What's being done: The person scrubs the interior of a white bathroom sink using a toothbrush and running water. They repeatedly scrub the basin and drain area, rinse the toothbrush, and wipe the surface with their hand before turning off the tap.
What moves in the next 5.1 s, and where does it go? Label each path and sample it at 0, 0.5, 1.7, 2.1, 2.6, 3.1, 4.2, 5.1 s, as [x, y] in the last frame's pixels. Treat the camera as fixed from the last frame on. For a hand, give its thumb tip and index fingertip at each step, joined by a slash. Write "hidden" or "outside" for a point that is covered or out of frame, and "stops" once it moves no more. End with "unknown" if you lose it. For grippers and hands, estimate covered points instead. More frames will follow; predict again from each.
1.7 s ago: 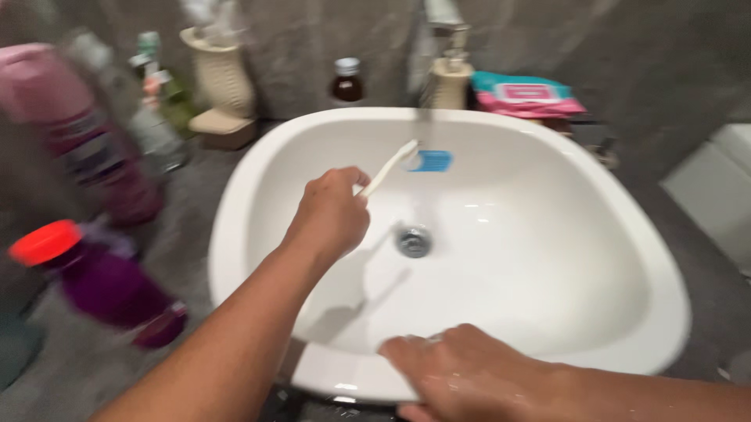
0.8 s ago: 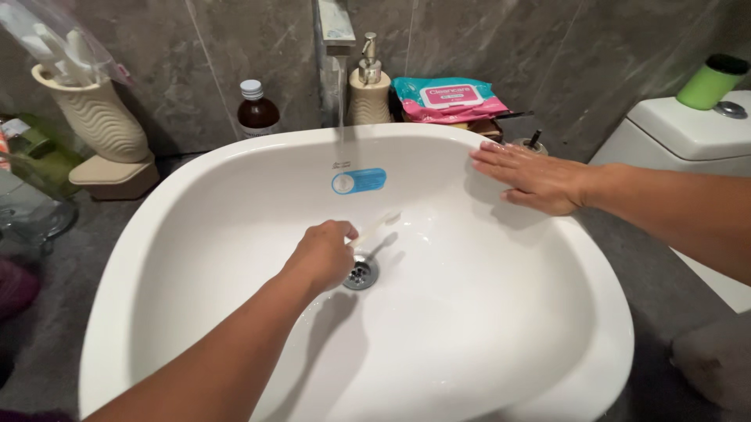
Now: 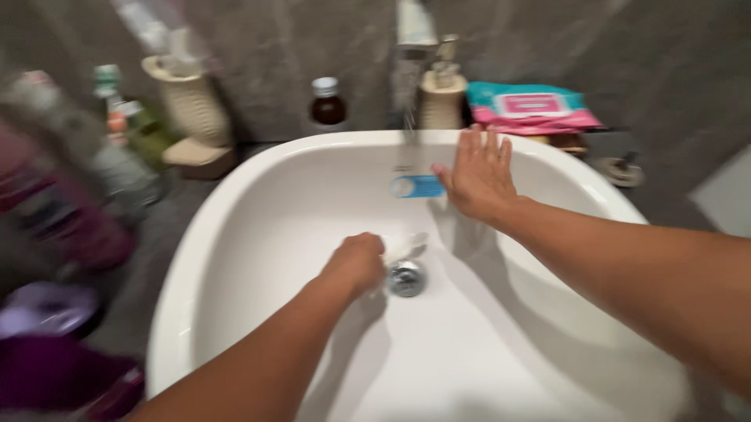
white toothbrush: [392, 257] [368, 267] [377, 249] [373, 239] [314, 196] [319, 205] [515, 232] [500, 236]
left hand: [373, 269]/[380, 262] [357, 272]/[353, 272] [365, 254]/[363, 253] [353, 252]/[354, 247] [301, 216]/[301, 214] [302, 239]/[303, 205] [493, 359]/[526, 336] [471, 307]/[479, 284]
right hand: [436, 170]/[465, 132] [396, 149]/[386, 164] [484, 406]/[450, 363] [447, 303]/[445, 258] [352, 404]/[319, 384] [338, 291]/[333, 269] [530, 244]/[522, 259] [519, 259]/[519, 244]

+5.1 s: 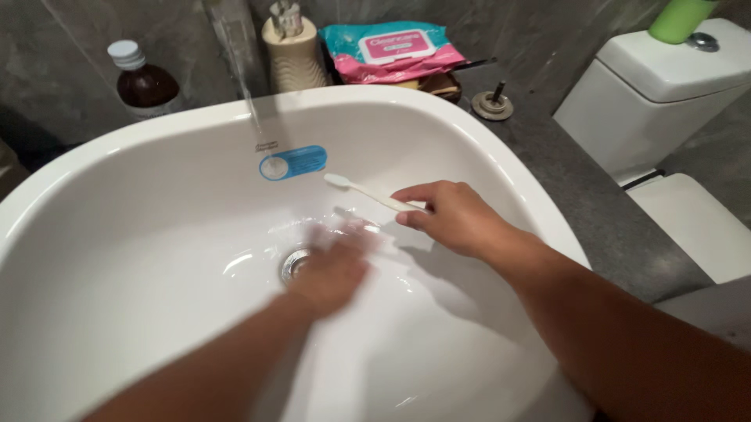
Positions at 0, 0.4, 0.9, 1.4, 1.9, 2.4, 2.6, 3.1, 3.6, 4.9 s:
white toothbrush: [383, 199] [413, 182] [445, 192] [451, 196] [349, 202] [353, 225] [351, 209] [321, 203] [257, 193] [341, 224]
left hand: [374, 278]/[378, 251] [350, 304]/[367, 268] [393, 247]/[401, 212] [336, 231]/[343, 197] [248, 266]/[253, 247] [247, 267]/[252, 248] [253, 264]/[253, 248] [247, 274]/[253, 251] [255, 245]/[264, 239] [339, 246]/[338, 242]
right hand: [405, 220]/[405, 202] [482, 227]/[419, 185] [496, 233]/[456, 206] [490, 228]/[464, 194] [364, 210]/[356, 206] [372, 220]/[370, 220] [365, 210]/[364, 210] [342, 185]/[342, 189] [279, 188]/[281, 195] [432, 245]/[433, 258]

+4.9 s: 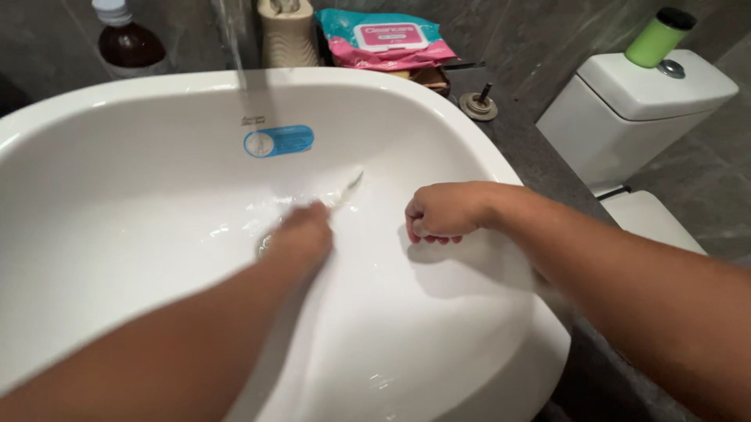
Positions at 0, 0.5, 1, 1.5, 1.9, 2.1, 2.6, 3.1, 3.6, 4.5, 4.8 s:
white toothbrush: [334, 206] [348, 197] [311, 185] [313, 174] [279, 205] [217, 233] [202, 262] [139, 201] [222, 288] [256, 281] [280, 296]
left hand: [331, 228]/[329, 224] [345, 197]/[331, 212] [301, 184]/[286, 195] [306, 178]/[290, 189] [263, 203]/[254, 210] [212, 247]/[200, 257] [200, 296]/[193, 299] [170, 246]/[160, 254] [180, 292]/[170, 300] [244, 300]/[224, 319] [272, 299]/[248, 322]
right hand: [425, 231]/[424, 245] [444, 254]/[426, 263] [419, 250]/[411, 259] [412, 259]/[412, 266] [403, 263]/[402, 267] [393, 263]/[392, 268] [391, 273]/[387, 277] [387, 274]/[383, 280] [378, 282]/[378, 287] [404, 241]/[395, 249] [405, 246]/[400, 251]

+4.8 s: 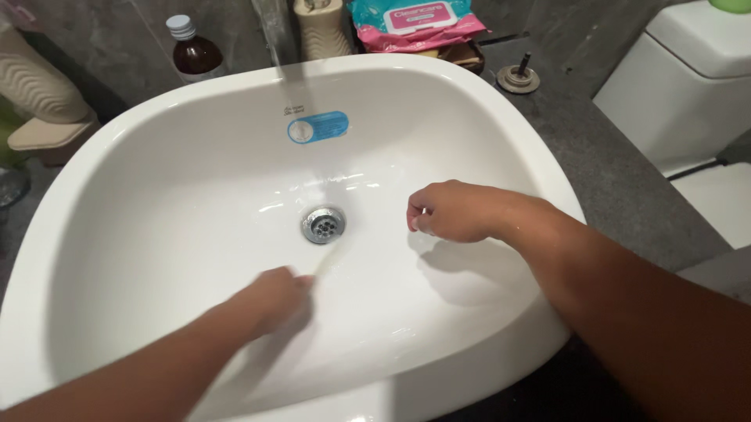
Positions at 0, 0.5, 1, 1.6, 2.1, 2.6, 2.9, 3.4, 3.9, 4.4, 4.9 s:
white toothbrush: [318, 274] [371, 242] [418, 246] [390, 202] [378, 250] [359, 219] [305, 248] [216, 206] [237, 311] [269, 365] [316, 348]
left hand: [310, 277]/[291, 296] [366, 263]/[355, 275] [397, 247]/[387, 260] [388, 225]/[378, 235] [364, 262]/[352, 267] [336, 268]/[333, 253] [234, 262]/[239, 254] [115, 300]/[139, 296] [103, 291]/[120, 287] [149, 261]/[162, 259] [207, 273]/[219, 276]
right hand: [424, 225]/[422, 232] [444, 221]/[443, 228] [481, 184]/[470, 190] [528, 168]/[515, 169] [509, 176]/[496, 179] [352, 230]/[340, 244] [314, 252]/[320, 263] [227, 207]/[239, 216] [234, 269]/[263, 268] [284, 352]/[335, 343] [327, 326]/[368, 323]

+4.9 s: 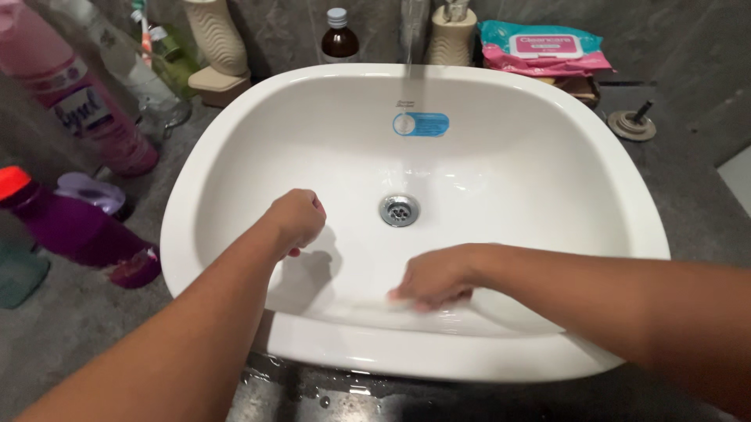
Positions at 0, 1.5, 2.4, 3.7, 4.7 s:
white toothbrush: [381, 305] [468, 161] [455, 222] [531, 198] [595, 161]
left hand: [316, 216]/[322, 222] [424, 218]/[420, 185] [385, 201]/[389, 195] [466, 97]/[466, 111] [487, 248]/[517, 237]
right hand: [396, 290]/[430, 300] [483, 163]/[488, 185] [461, 214]/[477, 228] [555, 196]/[561, 207] [624, 171]/[616, 186]

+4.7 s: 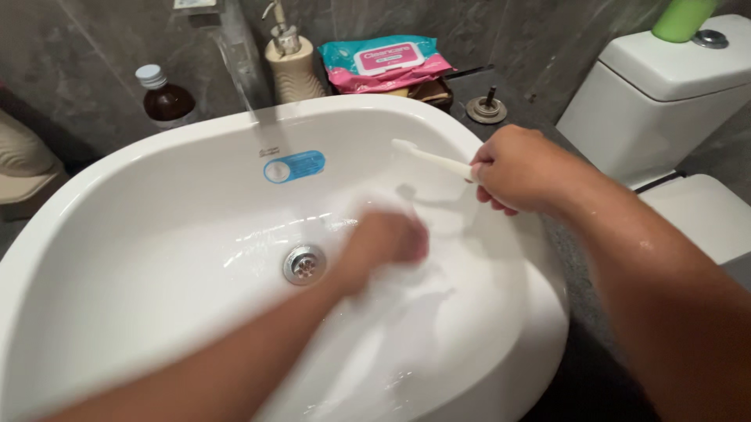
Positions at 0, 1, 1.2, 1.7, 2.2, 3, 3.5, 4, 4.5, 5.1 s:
white toothbrush: [452, 165] [383, 195] [386, 191] [386, 202] [390, 189] [391, 184] [402, 200] [427, 178] [443, 131] [402, 179]
left hand: [388, 277]/[413, 253] [232, 97]/[262, 115] [260, 77]/[289, 79] [177, 296]/[181, 276] [401, 368]/[411, 327] [371, 249]/[380, 218] [328, 243]/[331, 219] [269, 123]/[289, 119] [421, 179]/[423, 167] [368, 281]/[374, 254]
right hand: [478, 169]/[478, 184] [404, 197]/[407, 214] [407, 196]/[410, 214] [407, 202]/[410, 221] [417, 191]/[417, 210] [421, 185]/[421, 200] [425, 193]/[431, 207] [449, 180]/[456, 202] [472, 146]/[469, 169] [427, 188]/[435, 208]

